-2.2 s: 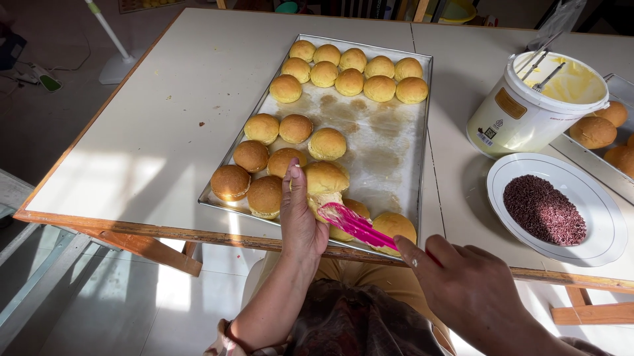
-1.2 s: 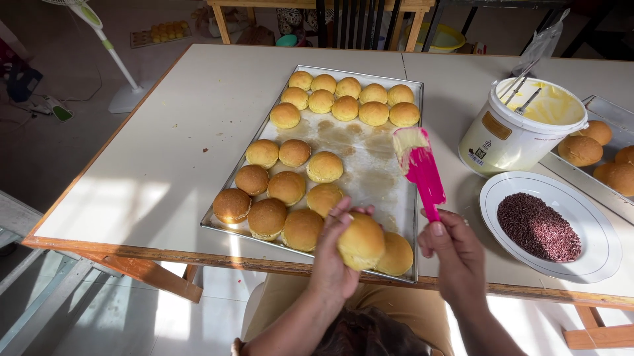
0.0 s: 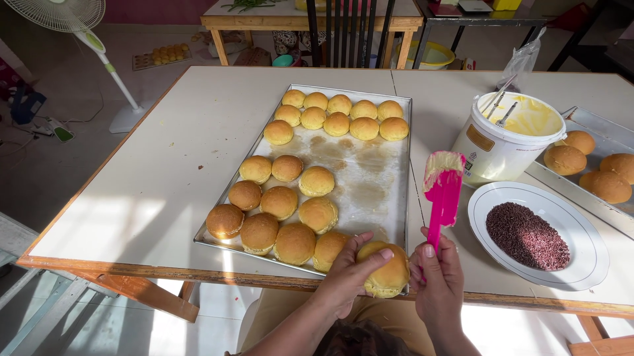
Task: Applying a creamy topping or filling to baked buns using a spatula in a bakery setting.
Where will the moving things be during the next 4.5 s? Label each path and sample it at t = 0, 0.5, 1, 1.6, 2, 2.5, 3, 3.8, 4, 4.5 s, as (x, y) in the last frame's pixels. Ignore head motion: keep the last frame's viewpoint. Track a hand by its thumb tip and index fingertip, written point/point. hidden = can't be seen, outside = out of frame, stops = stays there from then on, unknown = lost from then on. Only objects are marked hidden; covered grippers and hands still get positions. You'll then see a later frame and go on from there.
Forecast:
pink spatula: (441, 200) (475, 193) (468, 200) (464, 201) (465, 203) (468, 210) (465, 202) (481, 240) (473, 246) (443, 266)
golden sliced bun: (382, 269) (352, 194) (361, 222) (355, 217) stops
golden sliced bun: (278, 133) (278, 133) (278, 133) (278, 133) (281, 129) (284, 135) (292, 134) (387, 262) (377, 261) (365, 264)
left hand: (386, 249)/(374, 236) (365, 190)/(346, 170) (376, 219)/(375, 199) (342, 175)/(342, 160) (290, 128)/(276, 116) (297, 136)/(278, 118) (307, 135)/(290, 124) (394, 275)/(387, 222) (379, 265)/(367, 231) (373, 271)/(363, 233)
right hand: (427, 248)/(423, 232) (465, 229)/(455, 218) (458, 236)/(451, 225) (456, 235)/(448, 224) (456, 236)/(449, 223) (457, 241)/(449, 229) (454, 229)/(447, 224) (437, 268)/(420, 267) (428, 272)/(411, 272) (409, 284)/(394, 281)

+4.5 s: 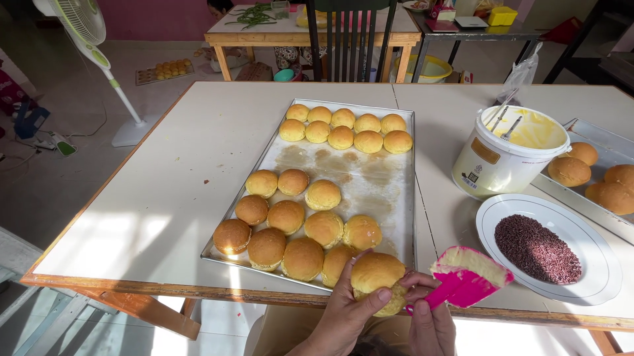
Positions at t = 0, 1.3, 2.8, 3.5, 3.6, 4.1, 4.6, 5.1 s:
pink spatula: (458, 285) (430, 253) (361, 305) (340, 296) (344, 291) (355, 299) (341, 297) (465, 233)
golden sliced bun: (378, 283) (343, 268) (299, 255) (283, 248) (286, 249) (285, 251) (278, 249) (367, 248)
left hand: (388, 290)/(375, 251) (324, 260)/(340, 243) (281, 247)/(284, 224) (262, 247)/(258, 223) (266, 249)/(263, 223) (259, 250)/(263, 225) (253, 248)/(253, 225) (365, 230)/(360, 216)
right hand: (424, 303)/(408, 300) (421, 296)/(408, 289) (429, 344)/(391, 298) (392, 328)/(362, 296) (389, 318)/(371, 290) (422, 331)/(381, 296) (394, 330)/(370, 300) (472, 275)/(474, 257)

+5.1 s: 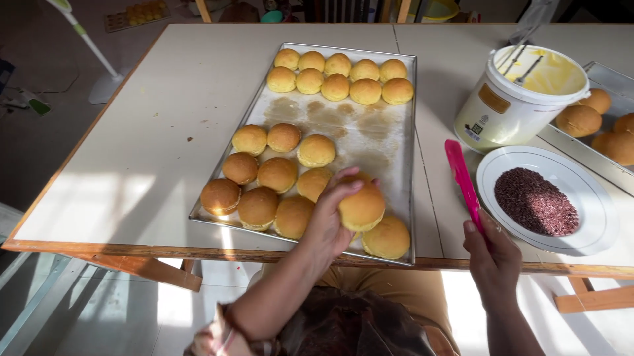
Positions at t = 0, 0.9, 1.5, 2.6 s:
pink spatula: (465, 186) (483, 179) (477, 184) (474, 184)
golden sliced bun: (361, 204) (397, 202) (393, 198) (393, 198)
left hand: (358, 185)/(354, 170) (420, 193)/(412, 178) (359, 196)/(368, 173) (348, 196)/(356, 194)

